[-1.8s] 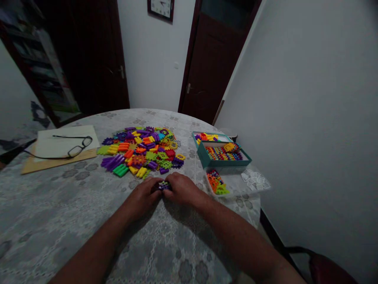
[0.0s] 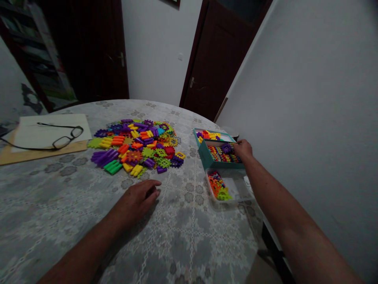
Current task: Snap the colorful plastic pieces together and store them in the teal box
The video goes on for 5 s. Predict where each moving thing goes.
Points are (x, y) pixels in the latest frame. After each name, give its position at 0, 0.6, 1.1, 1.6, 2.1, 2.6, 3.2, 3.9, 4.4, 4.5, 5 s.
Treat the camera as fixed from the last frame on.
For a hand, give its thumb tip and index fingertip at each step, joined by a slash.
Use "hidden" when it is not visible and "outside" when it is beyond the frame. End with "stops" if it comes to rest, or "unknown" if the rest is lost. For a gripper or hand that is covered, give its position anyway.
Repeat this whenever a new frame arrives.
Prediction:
pile of colorful plastic pieces: (138, 147) (138, 147) (138, 147) (141, 149) (135, 150) (138, 156) (138, 160) (141, 156) (137, 158) stops
light blue gear piece: hidden hidden hidden hidden hidden hidden (161, 183) (152, 179) (161, 183) (156, 182) (157, 183)
red square piece: (170, 151) (170, 151) (170, 151) (170, 151) (172, 161) hidden hidden hidden hidden hidden (168, 192)
yellow square frame: (180, 155) (180, 155) (180, 155) (180, 155) (187, 163) (194, 170) stops
left hand: (159, 192)/(162, 187) (158, 194)/(163, 189) (132, 177)/(129, 162) (137, 183)/(126, 164) (145, 186)/(135, 164) (151, 187)/(143, 166) (146, 184)/(147, 163) (142, 173)/(140, 164) (158, 203)/(160, 176) (155, 195)/(156, 173) (148, 183)/(154, 176)
right hand: (234, 145)/(237, 144) (220, 148)/(217, 149) (165, 131)/(167, 132) (153, 125)/(158, 127) (153, 139)/(156, 139) (156, 157)/(155, 153) (172, 191)/(178, 174) (160, 188)/(164, 173) (179, 188)/(174, 179) (182, 186)/(174, 177) (188, 184)/(178, 177)

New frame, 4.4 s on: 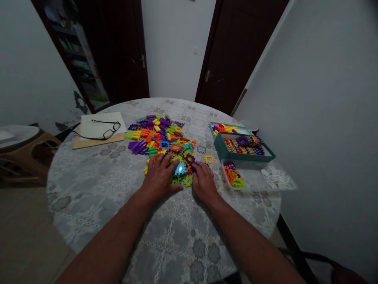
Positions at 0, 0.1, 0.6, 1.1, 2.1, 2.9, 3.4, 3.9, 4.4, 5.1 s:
light blue gear piece: (181, 168) (177, 167) (178, 167) (179, 168) (184, 175) (161, 157) (172, 183) (175, 187) (177, 185) (180, 189)
left hand: (179, 184)/(180, 162) (176, 177)/(177, 159) (171, 166)/(175, 161) (178, 170)/(179, 169) (187, 185)/(191, 181) (162, 161)/(159, 157) (168, 190)/(170, 186) (172, 191)/(175, 187) (173, 191)/(176, 184) (176, 195)/(177, 190)
right hand: (196, 173)/(192, 165) (199, 172)/(192, 164) (204, 170)/(195, 163) (189, 179)/(185, 174) (191, 178)/(189, 177) (176, 196)/(173, 191) (182, 196)/(179, 195) (185, 188)/(178, 182) (186, 190)/(175, 184) (191, 190)/(191, 182)

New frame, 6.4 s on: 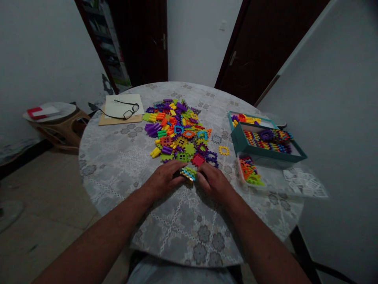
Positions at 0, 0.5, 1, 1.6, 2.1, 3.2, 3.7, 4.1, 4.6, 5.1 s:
light blue gear piece: (188, 174) (188, 175) (189, 174) (187, 171) (187, 172) (256, 139) (257, 136) (258, 134) stops
lime green square piece: (190, 170) (189, 172) (189, 171) (187, 169) (187, 169) (257, 136) hidden hidden hidden hidden
red square piece: (198, 159) (198, 161) (201, 159) (189, 166) (187, 166) hidden hidden hidden hidden hidden
left hand: (183, 177)/(189, 166) (184, 179)/(188, 172) (184, 178)/(188, 171) (184, 176)/(189, 165) (180, 174)/(187, 161) (183, 177)/(188, 172) (182, 176)/(186, 174) stops
right hand: (198, 175)/(197, 178) (200, 167)/(197, 159) (205, 163)/(199, 159) (192, 174)/(187, 165) (185, 178)/(185, 162) (253, 135)/(254, 138) unknown

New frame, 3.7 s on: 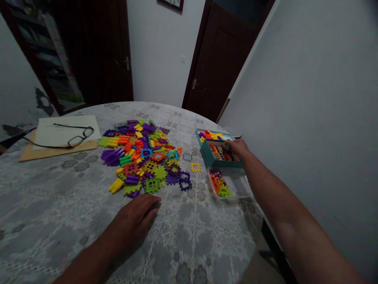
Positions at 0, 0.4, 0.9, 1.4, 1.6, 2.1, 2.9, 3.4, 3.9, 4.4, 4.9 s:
dark purple square frame: (185, 185) (185, 185) (185, 185) (185, 185) (185, 185) (185, 185) (185, 185) (185, 185) (185, 186) (176, 196) (176, 203)
dark purple square frame: (184, 177) (184, 177) (184, 177) (184, 177) (184, 177) (184, 177) (184, 177) (184, 177) (184, 180) (174, 192) (174, 192)
left hand: (154, 209)/(159, 204) (155, 210)/(159, 205) (155, 211)/(159, 205) (155, 211)/(160, 206) (155, 211)/(160, 206) (154, 210)/(159, 205) (155, 208)/(158, 204) (158, 202)/(160, 199) (167, 201)/(171, 193) (166, 201)/(172, 187) (170, 200)/(175, 192)

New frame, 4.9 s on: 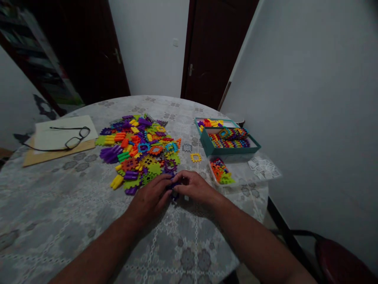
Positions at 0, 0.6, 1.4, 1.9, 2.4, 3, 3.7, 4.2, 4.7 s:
yellow square frame: (196, 157) (196, 157) (193, 157) (188, 172) (176, 185) stops
magenta toothed piece: hidden (169, 166) (169, 166) (169, 166) (169, 166) (169, 166) (176, 172) (178, 177) (174, 180)
left hand: (169, 191)/(174, 184) (165, 186)/(171, 178) (168, 190)/(173, 181) (168, 193)/(174, 190) (168, 192)/(174, 181) (169, 191)/(175, 176) (171, 193)/(175, 190) (170, 192)/(175, 183) (169, 193)/(175, 181)
right hand: (172, 191)/(173, 184) (176, 192)/(173, 179) (188, 170)/(185, 160) (190, 178)/(187, 176) (177, 187)/(171, 187) (176, 178)/(171, 178) (179, 176)/(172, 171) (184, 181)/(177, 176) (182, 185)/(178, 181)

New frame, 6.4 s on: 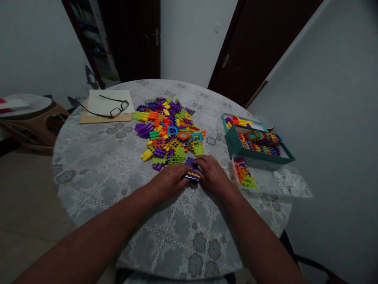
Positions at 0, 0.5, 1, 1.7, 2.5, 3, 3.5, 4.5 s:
purple gear piece: (191, 163) (202, 167) (196, 169) (195, 168) stops
lime green toothed piece: (198, 149) (198, 149) (198, 149) (198, 149) (198, 149) (198, 149) (198, 149) (201, 167)
left hand: (189, 180)/(194, 176) (188, 178)/(196, 171) (187, 178)/(193, 164) (186, 175)/(192, 158) (188, 176)/(194, 159) (187, 176)/(191, 155) (186, 175)/(194, 165) (186, 176)/(194, 166)
right hand: (195, 171)/(191, 166) (208, 166)/(203, 167) (200, 172)/(196, 173) (195, 182)/(189, 167) (197, 179)/(191, 163) (193, 178)/(191, 159) (205, 161)/(200, 156) (204, 170)/(200, 166)

